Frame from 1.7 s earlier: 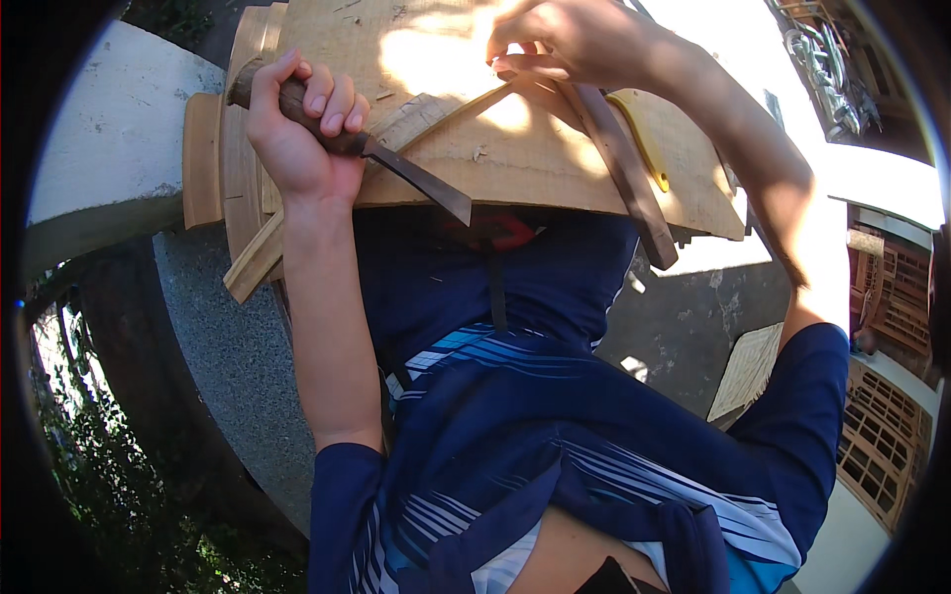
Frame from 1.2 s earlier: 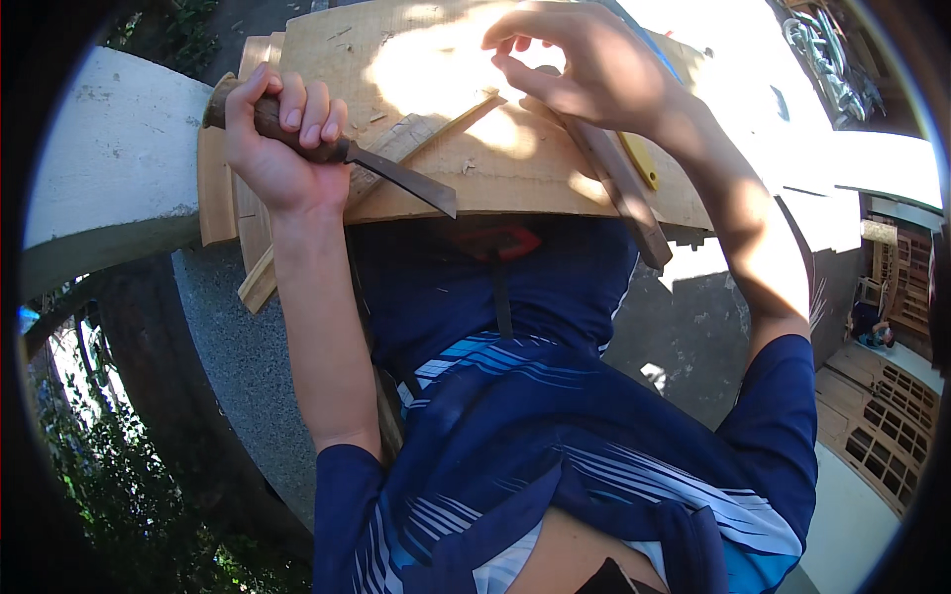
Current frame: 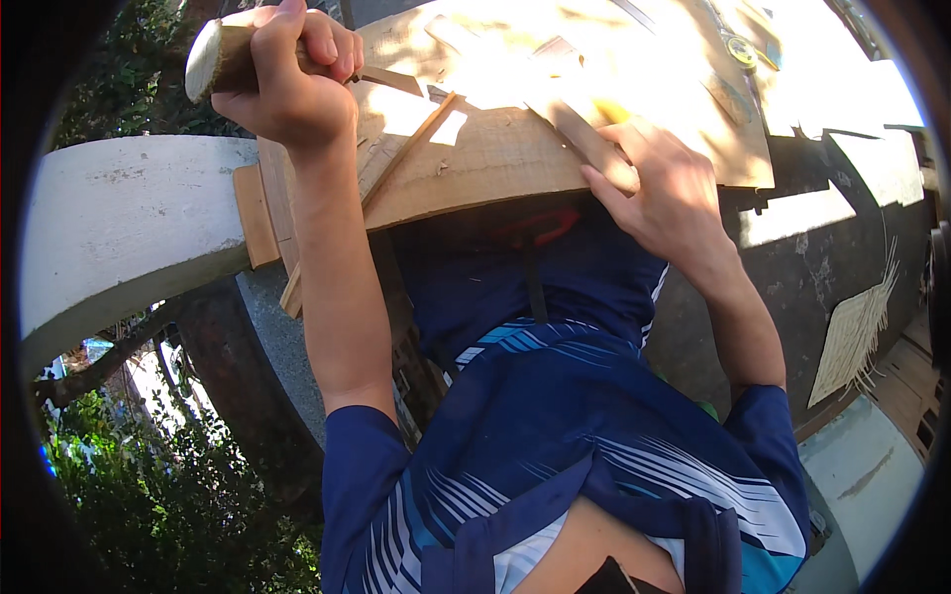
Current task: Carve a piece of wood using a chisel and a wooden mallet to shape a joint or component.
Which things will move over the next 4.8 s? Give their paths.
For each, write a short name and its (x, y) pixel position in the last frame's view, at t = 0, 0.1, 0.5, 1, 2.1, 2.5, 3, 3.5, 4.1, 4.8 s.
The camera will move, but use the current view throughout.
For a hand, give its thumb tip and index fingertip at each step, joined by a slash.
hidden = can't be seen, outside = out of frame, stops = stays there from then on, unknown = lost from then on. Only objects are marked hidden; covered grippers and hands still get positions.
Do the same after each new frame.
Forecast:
wooden-handled chisel: (334, 65) (333, 68) (329, 82) (343, 99) (346, 84) (359, 93) (321, 62) (339, 186) (321, 199) (346, 209)
dark wooden mallet stick: (588, 143) (590, 139) (599, 107) (575, 80) (578, 70) (595, 47) (599, 223) (655, 77) (490, 80) (490, 80)
left hand: (284, 15)/(294, 40) (286, 22)/(295, 48) (319, 22)/(318, 39) (357, 38)/(335, 49) (354, 28)/(337, 44) (380, 30)/(360, 49) (338, 42)/(338, 46) (277, 170)/(299, 168) (234, 162)/(257, 179) (266, 186)/(287, 192)
right hand: (594, 169)/(611, 135) (598, 166)/(615, 135) (618, 168)/(643, 143) (617, 190)/(647, 147) (632, 205)/(659, 158) (629, 205)/(666, 142) (626, 231)/(631, 142) (636, 179)/(645, 136) (529, 145)/(527, 108) (488, 146)/(486, 135)

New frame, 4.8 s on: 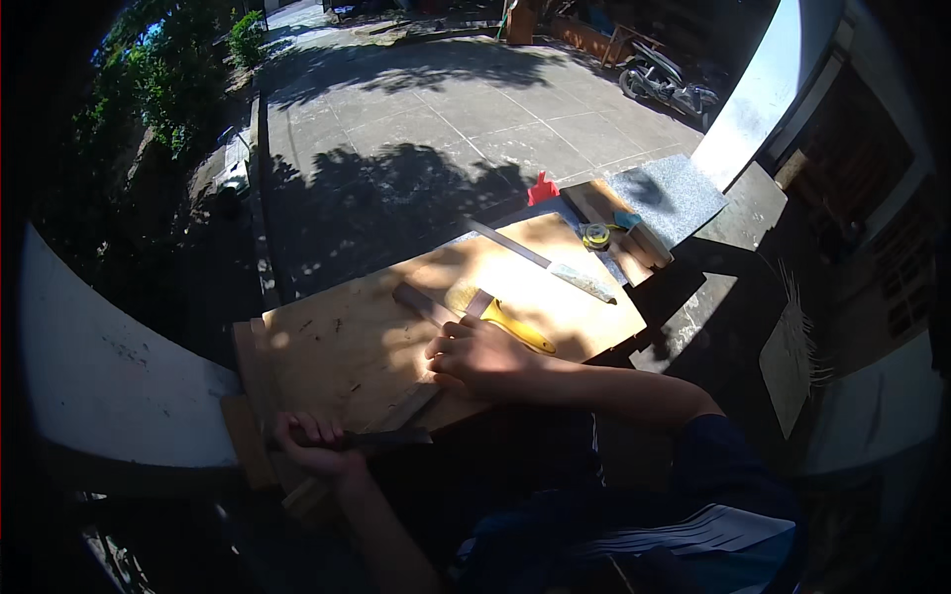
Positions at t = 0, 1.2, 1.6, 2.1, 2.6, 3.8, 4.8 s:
wooden-handled chisel: (345, 440) (345, 433) (343, 432) (341, 431) (343, 431) (562, 357) (515, 331)
left hand: (272, 416)/(291, 423) (276, 407)/(295, 414) (275, 409)/(293, 416) (273, 407)/(292, 415) (274, 406)/(292, 414) (414, 402)/(408, 378) (432, 387)/(413, 369)
right hand: (445, 380)/(442, 373) (447, 379)/(438, 376) (458, 386)/(438, 374) (447, 383)/(437, 373) (450, 379)/(444, 368) (555, 371)/(542, 355) (529, 341)/(504, 307)

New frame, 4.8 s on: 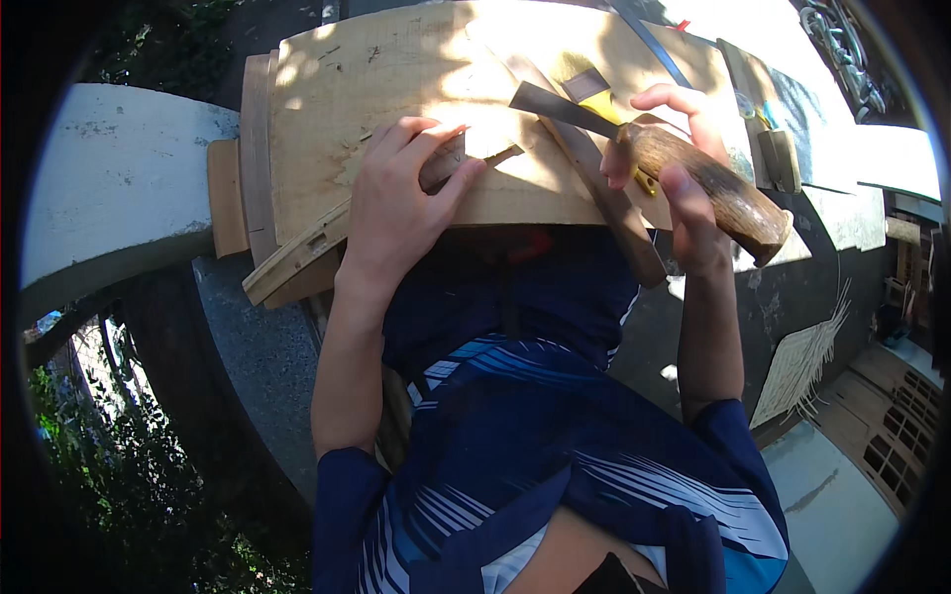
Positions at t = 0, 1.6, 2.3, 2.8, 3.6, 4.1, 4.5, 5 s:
wooden-handled chisel: (636, 143) (733, 240) (663, 228) (650, 223) (677, 150) (573, 106) (535, 84) (659, 128)
light wooden workpiece with mortise: (371, 211) (374, 190) (394, 158) (401, 187) stops
left hand: (476, 165)/(459, 133) (462, 142)/(460, 133) (485, 133)/(463, 88) (491, 127)/(473, 97) (738, 302)/(766, 167) unknown
right hand: (654, 169)/(633, 103) (774, 265)/(748, 220) (699, 262)/(670, 206) (756, 259)/(710, 235) (645, 146)/(610, 126) (631, 142)/(583, 132) (468, 140)/(533, 129) (614, 107)/(558, 77)

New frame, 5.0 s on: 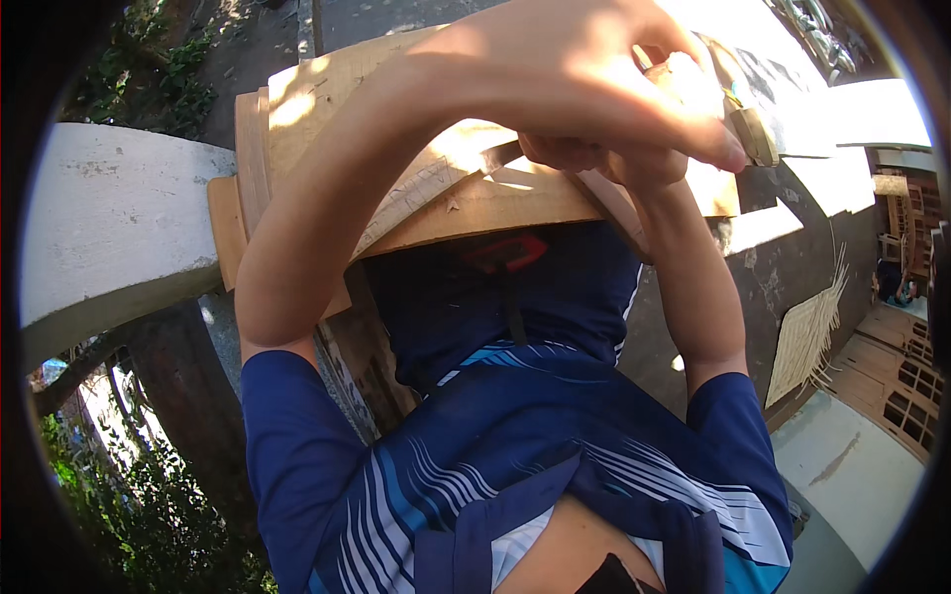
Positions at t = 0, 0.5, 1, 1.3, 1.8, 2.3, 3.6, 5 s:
wooden-handled chisel: (624, 119) (650, 166) (544, 102) (514, 64) (260, 102) (258, 237) (406, 159) (643, 142)
dark wooden mallet stick: (603, 193) (603, 193) (603, 193) (603, 193) (603, 193) (588, 180) (582, 158) hidden
light wooden workpiece with mortise: (398, 205) (398, 205) (398, 205) (399, 263) (374, 224) (368, 213) stops
left hand: (777, 197)/(737, 117) (678, 211)/(662, 176) (667, 47)/(634, 81) outside/(573, 36) unknown
right hand: (583, 107)/(533, 87) (572, 206)/(599, 156) (477, 293)/(468, 254) (470, 272)/(454, 243) (458, 181)/(455, 135) (581, 176)/(609, 135) (629, 252)/(637, 220) (577, 170)/(576, 141)

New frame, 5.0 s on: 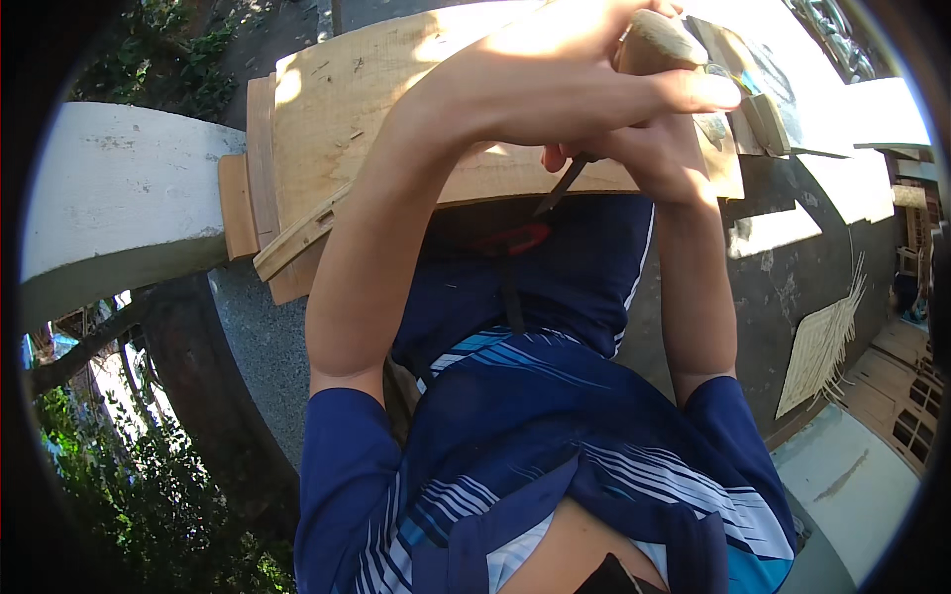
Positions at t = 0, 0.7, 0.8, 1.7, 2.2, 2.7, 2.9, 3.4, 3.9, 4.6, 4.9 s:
wooden-handled chisel: (612, 97) (590, 83) (572, 66) (450, 66) (549, 46) (527, 68) (529, 75) (484, 94) (525, 44) (610, 98) (614, 109)
light wooden workpiece with mortise: (357, 196) (372, 192) stops
left hand: (674, 41)/(657, 40) (479, 148)/(464, 113) (479, 150)/(467, 113) (486, 142)/(476, 113) (488, 141)/(474, 107) (481, 146)/(465, 115) (482, 150)/(469, 119) (484, 145)/(472, 115) (487, 148)/(475, 118) (482, 156)/(466, 117) (479, 153)/(463, 113)
right hand: (544, 127)/(546, 102) outside/(623, 47) outside/(598, 25) (351, 12)/(409, 27) outside outside/(545, 1) outside/(539, 21) (449, 3)/(484, 19) outside (680, 37)/(654, 71) (676, 69)/(654, 83)

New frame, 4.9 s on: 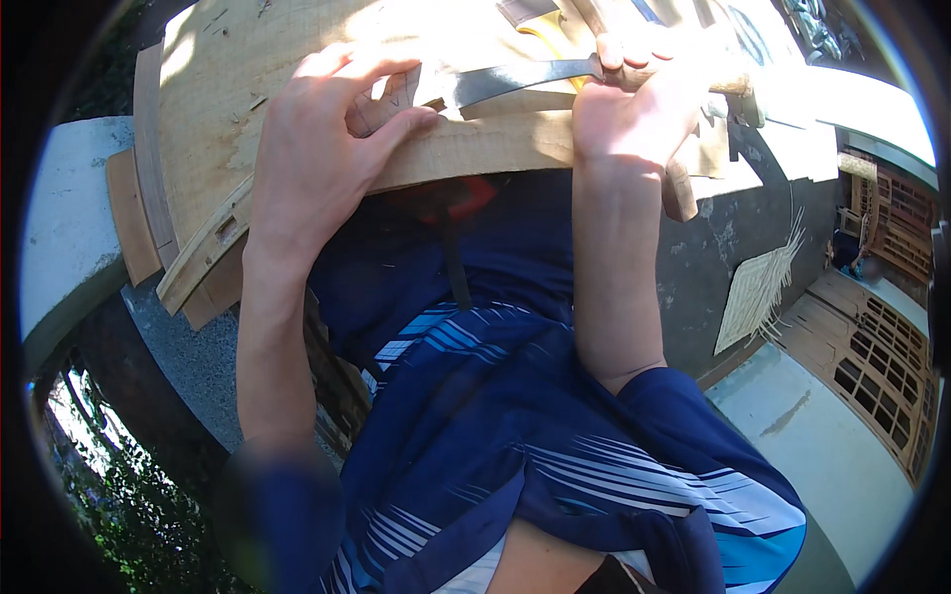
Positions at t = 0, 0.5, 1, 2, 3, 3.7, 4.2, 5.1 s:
wooden-handled chisel: (606, 67) (619, 97) (686, 145) (669, 179) (664, 196) outside outside outside
left hand: (427, 113)/(406, 60) (423, 107)/(409, 54) (428, 84)/(412, 73) (430, 77)/(399, 66) (435, 68)/(425, 54) (433, 107)/(418, 62) (437, 107)/(412, 64) (428, 102)/(410, 54)
right hand: (695, 38)/(666, 47) (722, 113)/(694, 72) (781, 168)/(753, 162) (674, 176)/(689, 161) (663, 186)/(684, 160) outside unknown

